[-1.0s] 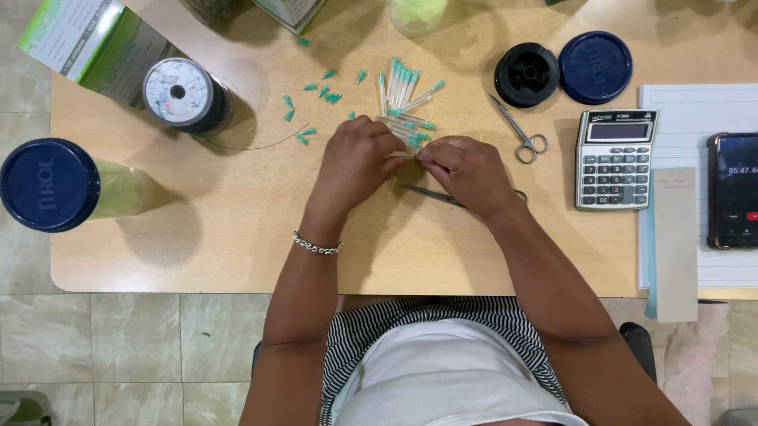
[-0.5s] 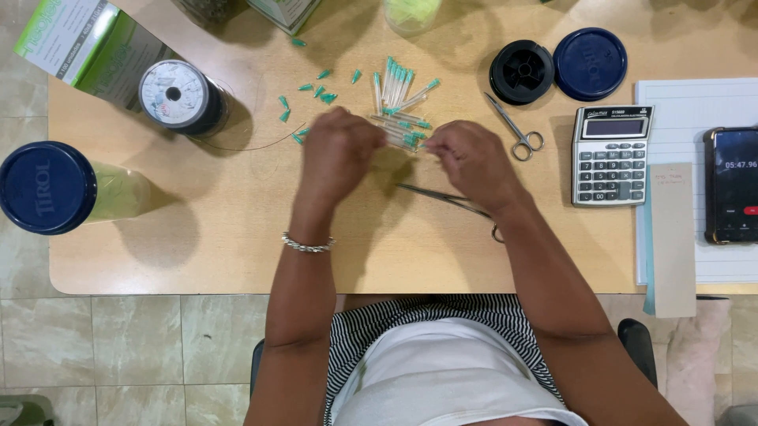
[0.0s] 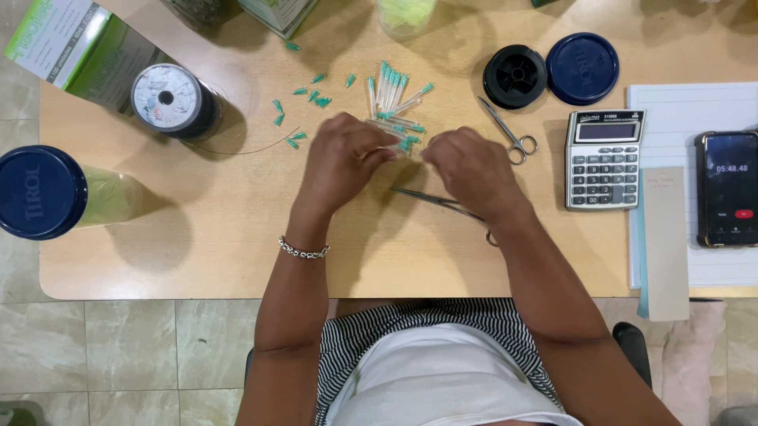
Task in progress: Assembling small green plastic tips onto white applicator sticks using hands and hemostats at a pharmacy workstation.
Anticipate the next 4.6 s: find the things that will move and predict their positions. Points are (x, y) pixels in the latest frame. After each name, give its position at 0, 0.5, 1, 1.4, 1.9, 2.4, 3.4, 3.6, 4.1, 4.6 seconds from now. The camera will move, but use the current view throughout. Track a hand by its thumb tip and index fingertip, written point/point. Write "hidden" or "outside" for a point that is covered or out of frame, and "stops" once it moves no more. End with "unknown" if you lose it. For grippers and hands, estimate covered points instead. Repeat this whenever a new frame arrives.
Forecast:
green-tipped needle applicator: (397, 147) (409, 163) (373, 121) (385, 122) (360, 102) (356, 105) (364, 111) stops
clear plastic needle cap: (386, 148) (379, 154) (372, 160) (372, 160) (372, 160) (372, 160) hidden hidden hidden hidden
left hand: (397, 155)/(394, 141) (398, 167)/(415, 159) (370, 121)/(363, 87) (381, 128)/(389, 118) (363, 111)/(359, 93) (364, 111)/(356, 99) (371, 115)/(364, 104) stops
right hand: (429, 153)/(433, 159) (417, 162)/(420, 172) (431, 149)/(433, 150) (434, 142)/(436, 139) (424, 123)/(426, 119) (416, 137)/(416, 138) (414, 138)/(416, 135) (418, 138)/(420, 137) (414, 139)/(417, 140) (399, 143)/(410, 122)

